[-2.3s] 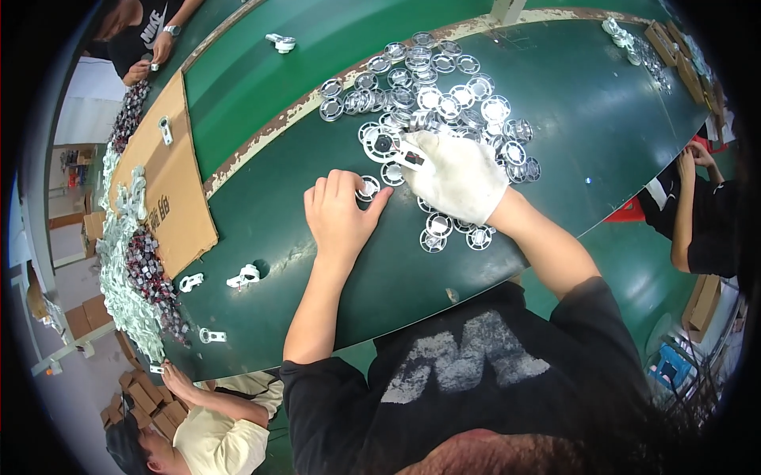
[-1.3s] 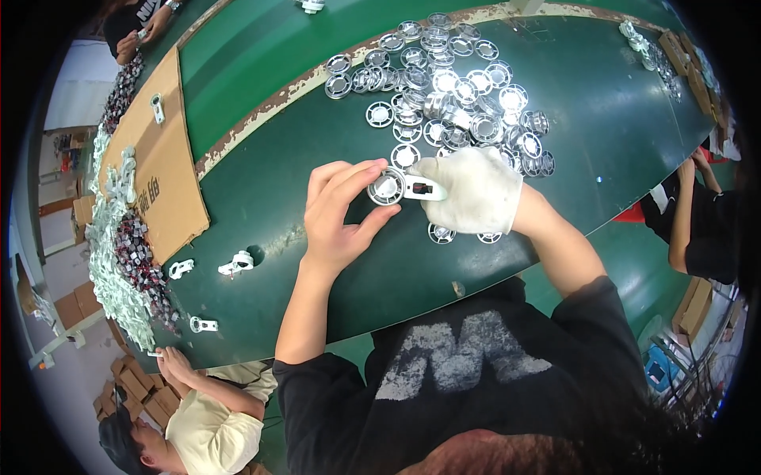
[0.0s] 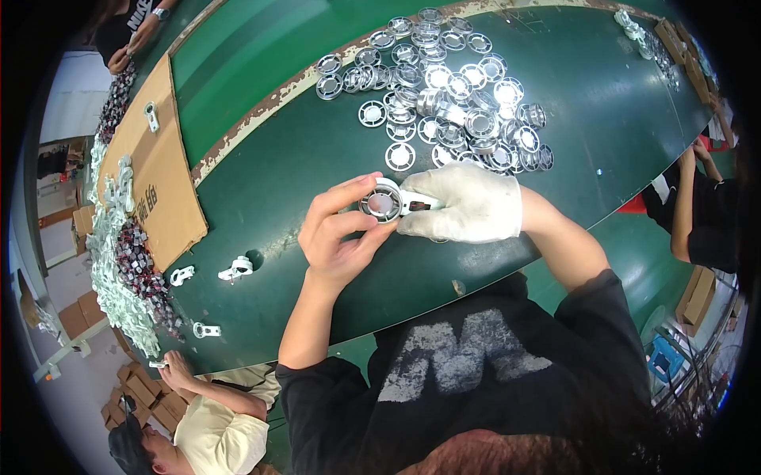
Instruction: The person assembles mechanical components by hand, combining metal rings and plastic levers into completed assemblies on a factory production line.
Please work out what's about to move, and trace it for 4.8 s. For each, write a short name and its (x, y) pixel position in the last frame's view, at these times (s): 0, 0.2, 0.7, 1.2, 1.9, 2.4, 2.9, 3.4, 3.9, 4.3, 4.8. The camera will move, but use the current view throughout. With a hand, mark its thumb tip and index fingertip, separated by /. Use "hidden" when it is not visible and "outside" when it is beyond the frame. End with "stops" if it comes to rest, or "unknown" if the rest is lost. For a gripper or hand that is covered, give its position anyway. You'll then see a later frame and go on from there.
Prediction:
white plastic lever: (405, 201) (407, 202) (391, 222) (243, 84) (266, 45) stops
chrome spoked ring: (382, 203) (389, 217) (387, 233) (227, 95) hidden hidden hidden hidden hidden hidden hidden
white plastic lever: (237, 270) (237, 270) (237, 270) (237, 270) (234, 271) (363, 196) (436, 104) (404, 143) (402, 161) (401, 162) (421, 180)
chrome spoked ring: (400, 156) (400, 156) (400, 156) (400, 156) (400, 156) (400, 156) (398, 158) (346, 158) (381, 162) (378, 164) (404, 190)
left hand: (397, 216)/(370, 216) (407, 225)/(385, 225) (407, 232)/(414, 193) (209, 87)/(229, 83) (234, 261)/(225, 264) (356, 194)/(352, 217) (410, 181)/(397, 164) (359, 168)/(343, 152) (389, 183)/(372, 157) (387, 184)/(364, 164) (410, 209)/(396, 202)
right hand: (400, 228)/(415, 217) (392, 232)/(414, 228) (385, 236)/(393, 212) (389, 213)/(381, 187) (396, 220)/(392, 202) (389, 224)/(383, 192) (422, 120)/(421, 99) (407, 160)/(403, 127) (398, 168)/(391, 133) (397, 178)/(392, 137) (403, 202)/(412, 189)

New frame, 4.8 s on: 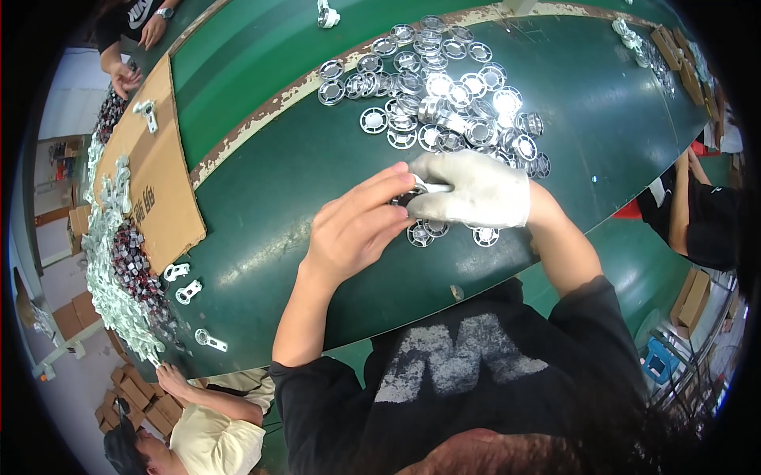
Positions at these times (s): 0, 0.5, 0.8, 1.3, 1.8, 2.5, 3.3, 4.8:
white plastic lever: (422, 186) (396, 208) (392, 210) (395, 197) (357, 173) (293, 42) stops
chrome spoked ring: (404, 196) (393, 222) (390, 215) (387, 204) (331, 161) (301, 46) stops
white plastic lever: (210, 341) (210, 341) (210, 341) (210, 341) (210, 341) hidden hidden (416, 137)
chrome spoked ring: (436, 226) hidden hidden hidden hidden hidden hidden (403, 207)
white plastic lever: (188, 291) (188, 291) (188, 291) (188, 291) (188, 291) (188, 291) (229, 266) (323, 182)
white plastic lever: (177, 272) (177, 272) (177, 272) (177, 272) (177, 272) (177, 272) (217, 251) (290, 183)
left hand: (412, 215)/(400, 207) (420, 222)/(411, 178) (413, 219)/(410, 186) (389, 190)/(402, 174) (316, 138)/(340, 143) (194, 304)/(182, 320) (205, 249)/(198, 249) (413, 224)/(400, 199)
right hand: (406, 208)/(414, 195) (395, 223)/(401, 200) (392, 219)/(396, 196) (389, 223)/(399, 217) (394, 218)/(391, 202) (410, 220)/(396, 200) (398, 220)/(389, 198) (408, 155)/(419, 136)

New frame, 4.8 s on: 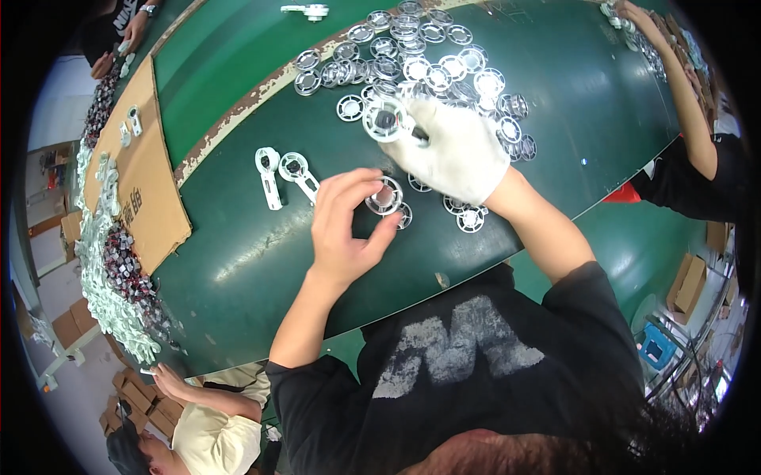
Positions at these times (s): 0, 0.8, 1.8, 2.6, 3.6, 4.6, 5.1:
white plastic lever: (398, 123) (393, 181) (389, 185) (389, 191) (379, 191) (374, 185) (387, 200)
chrome spoked ring: (383, 195) (364, 178) (365, 182) (362, 189) (318, 196) (337, 190) (366, 197)
left hand: (394, 211)/(378, 186) (384, 200)/(363, 177) (380, 206)/(368, 174) (387, 211)/(367, 168) (334, 218)/(303, 172) (355, 195)/(345, 152) (371, 197)/(372, 161)
right hand: (384, 140)/(397, 120) (394, 193)/(390, 162) (387, 196)/(404, 177) (386, 201)/(393, 176) (386, 201)/(393, 180) (386, 190)/(386, 173) (387, 210)/(390, 195)

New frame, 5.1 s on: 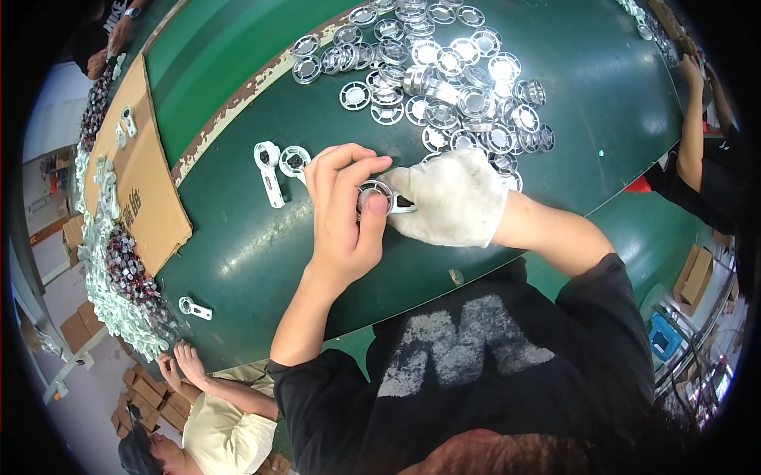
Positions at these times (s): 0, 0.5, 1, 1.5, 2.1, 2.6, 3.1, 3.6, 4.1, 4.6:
white plastic lever: (397, 199) (405, 196) (398, 189) (396, 191) (386, 195) (383, 203) (218, 18) stops
chrome spoked ring: (375, 199) (387, 197) (373, 188) (370, 190) (377, 210) (377, 214) (222, 22) stops
white plastic lever: (297, 165) (297, 165) (297, 165) (297, 165) (297, 165) (297, 165) (297, 165) (331, 179) (396, 129) (386, 141)
chrome spoked ring: (404, 218) (404, 218) (404, 218) (404, 218) (404, 218) (404, 218) (404, 218) (404, 218) (404, 218) (361, 187)
left hand: (379, 194)/(380, 156) (392, 215)/(379, 165) (388, 209)/(369, 157) (383, 204)/(363, 154) (397, 237)/(378, 174) (380, 216)/(379, 173) (226, 81)/(237, 80) (326, 160)/(305, 153) (411, 219)/(385, 185) (380, 199)/(356, 173)
right hand: (396, 206)/(398, 189) (397, 205)/(401, 184) (395, 195)/(398, 174) (393, 195)/(398, 172) (370, 225)/(382, 209) (373, 222)/(389, 184) (384, 186)/(373, 160) (377, 201)/(366, 156) (396, 141)/(395, 118) (395, 155)/(399, 129)

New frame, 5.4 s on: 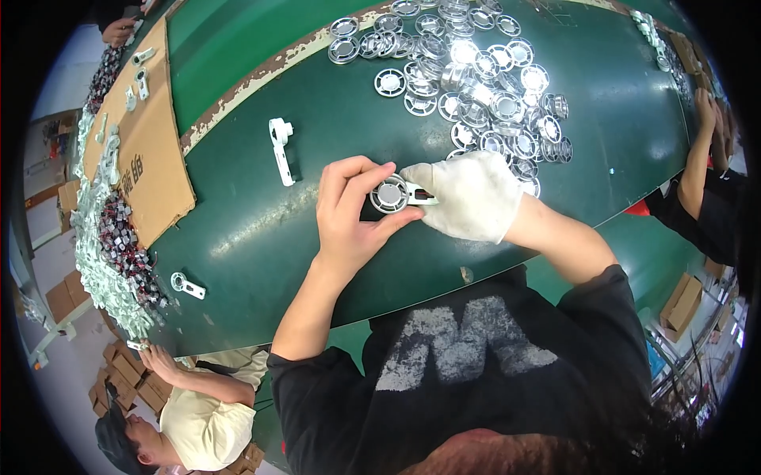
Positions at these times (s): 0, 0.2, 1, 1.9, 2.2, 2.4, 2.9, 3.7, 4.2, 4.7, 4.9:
white plastic lever: (413, 194) (411, 192) (421, 212) (398, 205) (303, 93) (278, 11) stops
chrome spoked ring: (389, 194) (387, 191) (394, 215) (296, 113) (275, 92) (283, 19) stops
white plastic lever: (282, 151) (282, 151) (282, 151) (282, 151) (282, 151) (282, 151) (385, 157) (473, 94) (462, 97) (470, 83) (447, 105)
chrome spoked ring: (420, 102) (420, 102) (420, 102) (420, 102) (420, 102) (420, 102) (420, 102) (407, 102) (412, 107) (386, 151) (370, 157)
left hand: (419, 210)/(391, 166) (417, 208)/(386, 168) (422, 223)/(401, 182) (398, 203)/(402, 178) (272, 71)/(287, 88) (264, 70)/(257, 60) (412, 136)/(376, 141) (417, 139)/(404, 114) (425, 128)/(422, 98) (386, 168)/(394, 130) (394, 173)/(369, 125)
right hand: (419, 203)/(412, 177) (423, 203)/(415, 174) (421, 233)/(425, 210) (398, 231)/(394, 192) (403, 202)/(394, 155) (401, 206)/(387, 171) (403, 191)/(403, 150) (473, 117)/(448, 83) (465, 119)/(446, 82) (465, 120)/(453, 97) (457, 128)/(440, 93)

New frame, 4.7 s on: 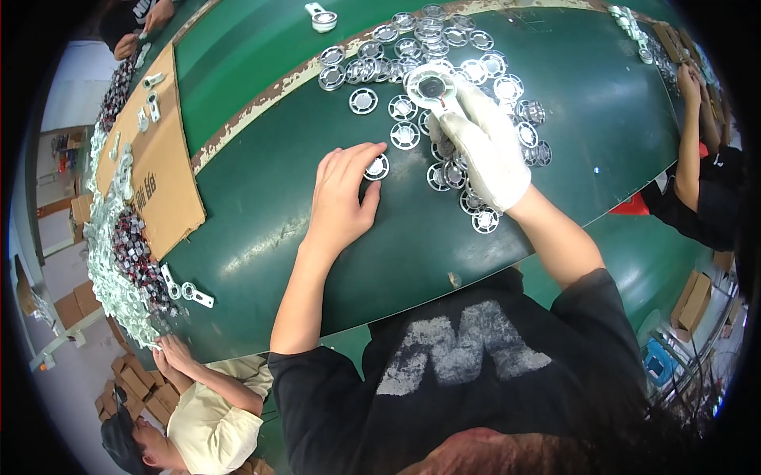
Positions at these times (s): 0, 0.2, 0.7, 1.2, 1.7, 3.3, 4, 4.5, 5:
white plastic lever: (439, 97) (418, 119) (400, 161) (400, 199) (399, 196) (273, 30) stops
chrome spoked ring: (375, 166) (361, 172) (347, 170) (378, 201) (381, 203) (258, 40) stops
bunch of white plastic levers: (152, 106) (152, 106) (152, 106) (152, 106) (152, 106) (152, 106) (156, 93) (150, 135) (249, 218)
left hand: (376, 182)/(380, 147) (384, 186)/(358, 143) (360, 187)/(347, 148) (409, 220)/(382, 173) (413, 222)/(385, 176) (232, 75)/(246, 72) (169, 70)/(144, 77) (166, 124)/(154, 131) (278, 221)/(257, 210)
right hand: (439, 132)/(427, 112) (430, 140)/(416, 110) (417, 183)/(404, 144) (411, 216)/(398, 202) (406, 214)/(411, 217) (390, 227)/(370, 199) (393, 232)/(380, 223) (386, 229)/(375, 221) (377, 224)/(368, 213)

